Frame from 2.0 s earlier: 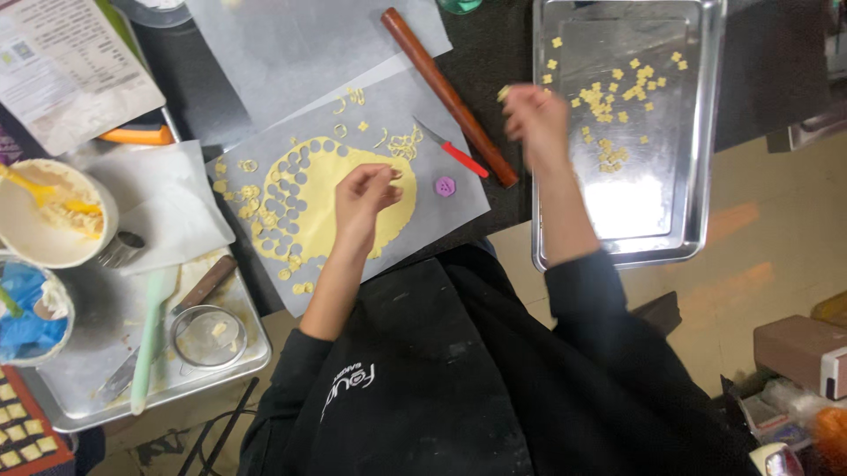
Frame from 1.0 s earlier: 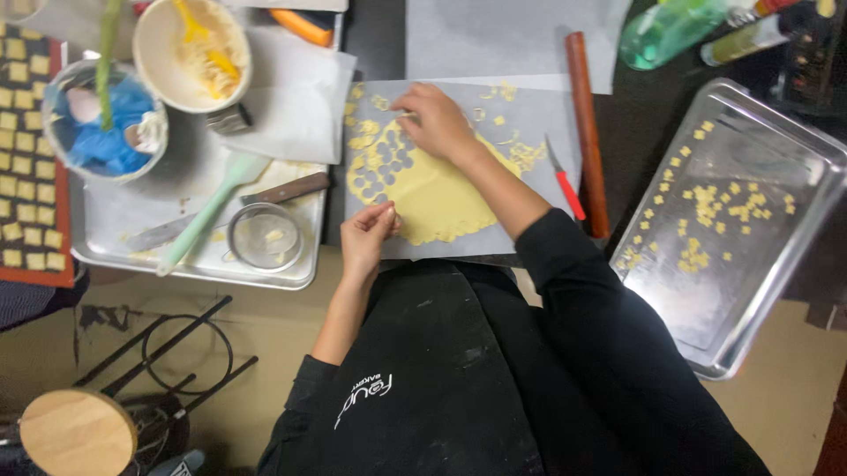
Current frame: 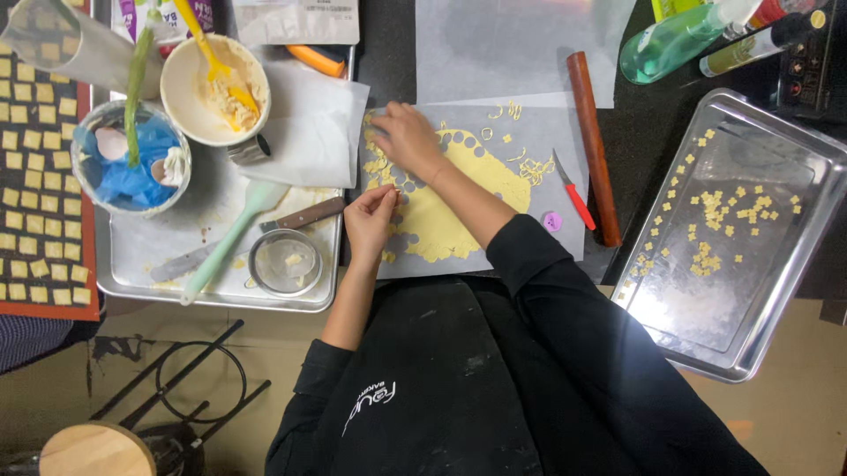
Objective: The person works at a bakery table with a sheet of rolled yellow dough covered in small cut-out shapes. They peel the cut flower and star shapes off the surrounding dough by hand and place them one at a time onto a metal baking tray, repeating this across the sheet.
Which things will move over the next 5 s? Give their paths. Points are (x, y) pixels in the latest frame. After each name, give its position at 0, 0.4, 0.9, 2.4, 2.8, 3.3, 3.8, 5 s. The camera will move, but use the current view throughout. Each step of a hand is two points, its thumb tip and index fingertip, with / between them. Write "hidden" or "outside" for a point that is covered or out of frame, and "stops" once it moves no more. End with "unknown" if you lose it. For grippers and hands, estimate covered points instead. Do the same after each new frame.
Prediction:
small yellow dough flower: hidden (405, 136) (552, 175) (557, 191) (552, 205) (555, 195) (565, 190) (572, 194)
left hand: (393, 191)/(395, 185) (395, 182)/(396, 175) (521, 170)/(527, 171) (534, 196)/(537, 192) (529, 196)/(531, 202) (531, 194)/(531, 198) (528, 192)/(529, 197) (536, 218)/(536, 217)
right hand: (366, 135)/(365, 118) (399, 138)/(404, 134) (555, 183)/(558, 177) (547, 198)/(548, 194) (545, 210)/(544, 207) (543, 202)/(543, 200) (562, 195)/(556, 193) (566, 198)/(563, 198)

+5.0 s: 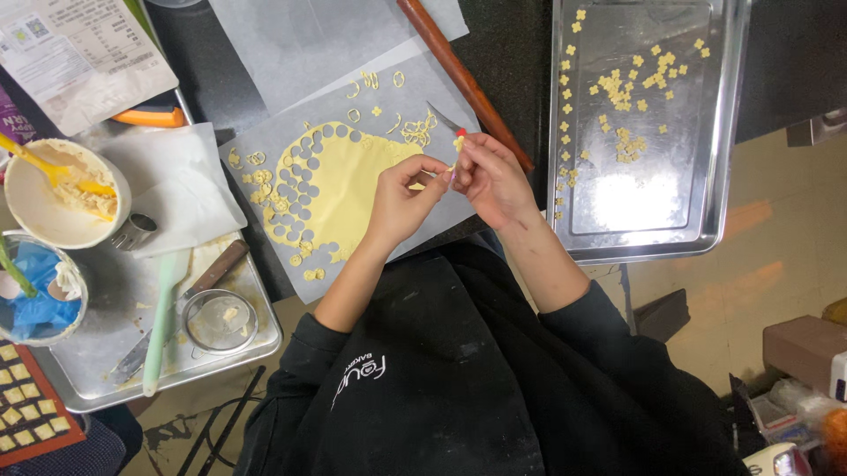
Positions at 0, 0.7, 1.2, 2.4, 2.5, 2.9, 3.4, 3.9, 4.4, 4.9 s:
small yellow dough flower: (459, 143) (582, 13) hidden (581, 14) stops
small yellow dough flower: hidden hidden hidden hidden hidden hidden (322, 177) (381, 150) (396, 135) (422, 139)
left hand: (446, 176)/(448, 175) (409, 192)/(409, 189) (414, 140)/(414, 127) (327, 221)/(320, 214) (318, 209)/(304, 198) (317, 202)/(305, 191) (330, 169)/(336, 159) (395, 154)/(390, 135) (395, 140)/(394, 129) (417, 146)/(416, 139)
right hand: (471, 144)/(468, 144) outside outside (310, 152)/(302, 138) (284, 151)/(271, 136) (256, 152)/(254, 143) (344, 170)/(339, 165) (397, 148)/(393, 141) (434, 136)/(432, 128) (430, 149)/(430, 142)

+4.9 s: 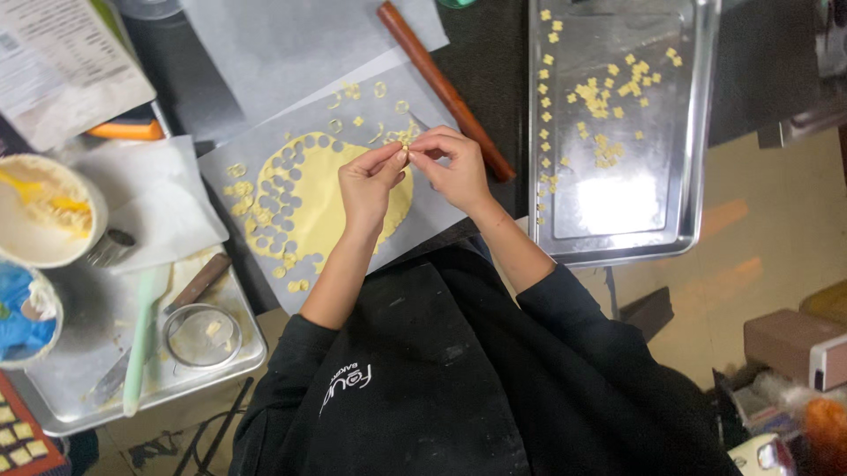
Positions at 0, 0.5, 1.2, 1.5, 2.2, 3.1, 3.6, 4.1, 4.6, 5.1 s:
small yellow dough flower: (405, 148) (439, 157) (544, 28) (547, 30) (554, 35) stops
small yellow dough flower: hidden hidden hidden hidden hidden hidden (271, 189) (348, 171) (398, 169) (520, 91)
small yellow dough flower: hidden hidden hidden hidden hidden hidden (309, 189) (338, 180) (366, 172) (394, 164)
left hand: (401, 155)/(400, 147) (434, 164)/(433, 156) (381, 193)/(378, 185) (333, 228)/(329, 223) (287, 214)/(273, 200) (283, 199)/(271, 191) (293, 188)/(303, 178) (358, 171)/(356, 162) (395, 162)/(395, 146) (389, 147)/(398, 141)
right hand: (414, 157)/(413, 151) (441, 161)/(444, 156) (541, 12)/(552, 4) outside (261, 184)/(253, 174) (270, 182)/(261, 177) (302, 177)/(300, 174) (371, 171)/(365, 158) (411, 172)/(411, 166) (519, 96)/(521, 93)

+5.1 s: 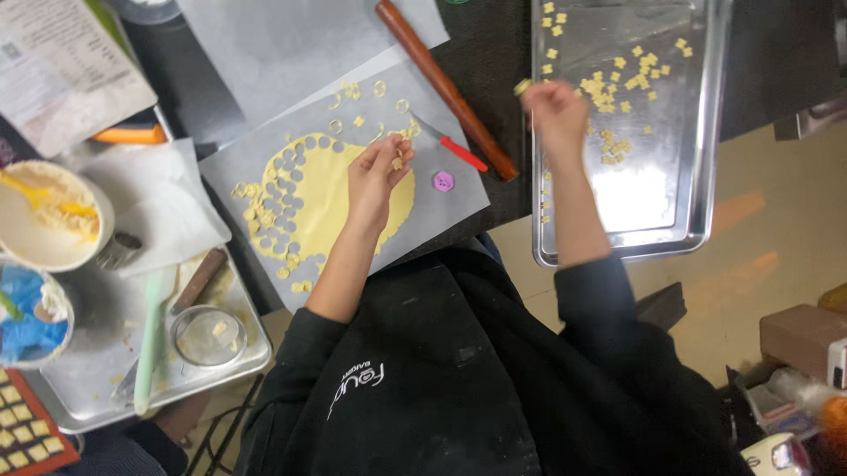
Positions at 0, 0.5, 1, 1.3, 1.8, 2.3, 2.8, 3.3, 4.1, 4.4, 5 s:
small yellow dough flower: (523, 87) (551, 53) stops
small yellow dough flower: (397, 163) (407, 157) (418, 151) (411, 151) (424, 151) (465, 152) (553, 220) (557, 200) hidden hidden hidden
left hand: (392, 146)/(400, 140) (392, 160)/(393, 147) (402, 150)/(412, 122) (403, 144)/(407, 119) (411, 144)/(417, 123) (421, 140)/(424, 122) (400, 130)/(402, 117) (356, 173)/(356, 164) (303, 255)/(299, 249) (306, 251)/(303, 242) (294, 214)/(291, 205)
right hand: (523, 92)/(525, 88) (548, 30)/(556, 31) (436, 153)/(438, 137) (414, 158)/(418, 148) (434, 160)/(438, 150) (468, 158)/(464, 156) (560, 220)/(560, 219) (576, 193)/(579, 190) (287, 176)/(287, 165) (289, 179)/(284, 165) (283, 179)/(267, 167)

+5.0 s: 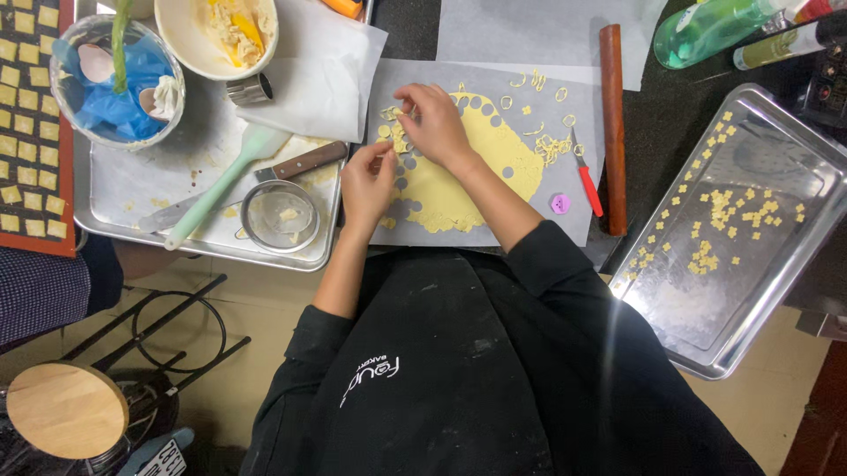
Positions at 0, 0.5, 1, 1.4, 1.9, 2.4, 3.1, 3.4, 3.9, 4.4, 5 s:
small yellow dough flower: (400, 110) (449, 139) (506, 160) (524, 159) (562, 178) (580, 282) hidden hidden hidden hidden hidden
left hand: (391, 153)/(390, 144) (445, 141)/(449, 140) (499, 156)/(502, 161) (515, 156)/(521, 160) (526, 164)/(527, 166) (503, 137)/(501, 141) (388, 174)/(386, 170) (376, 188)/(374, 183) (386, 185)/(384, 178) (397, 159)/(396, 155) (442, 146)/(442, 143)
right hand: (400, 117)/(397, 98) (458, 145)/(457, 139) (515, 158)/(517, 159) (529, 168)/(532, 161) (566, 187)/(564, 182) (587, 291)/(586, 290) (536, 195)/(538, 189) (412, 132)/(410, 120) (403, 128)/(408, 119) (399, 128)/(403, 121) (443, 150)/(442, 137)

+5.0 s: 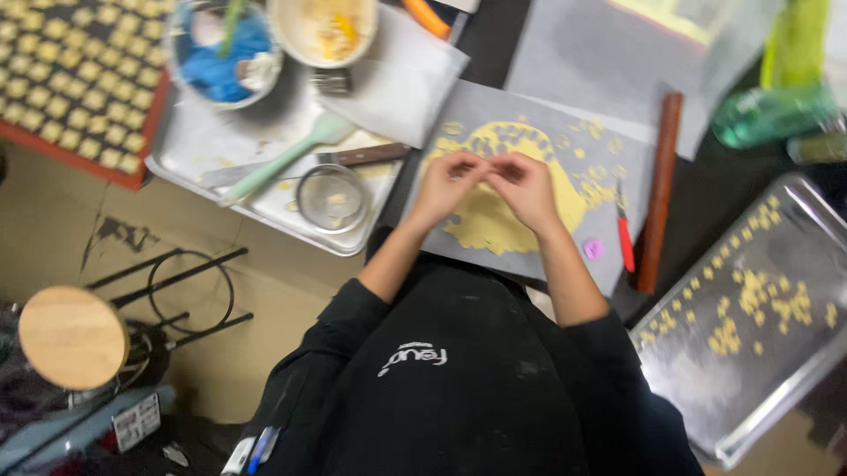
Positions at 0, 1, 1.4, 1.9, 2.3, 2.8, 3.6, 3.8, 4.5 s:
small yellow dough flower: hidden (523, 186) (537, 197) (572, 217) (621, 287) (591, 338) hidden hidden hidden
left hand: (485, 170)/(486, 168) (512, 183)/(520, 188) (528, 195)/(531, 201) (543, 212)/(539, 223) (558, 189)/(561, 191) (493, 177)/(487, 180) (424, 153)/(423, 137) (431, 155)/(425, 145) (491, 190)/(494, 186)
right hand: (486, 174)/(488, 162) (528, 185)/(529, 184) (540, 205)/(542, 202) (582, 222)/(576, 221) (628, 295)/(624, 292) (606, 345)/(605, 345) (601, 259)/(604, 259) (552, 228)/(556, 227) (511, 195)/(500, 200)

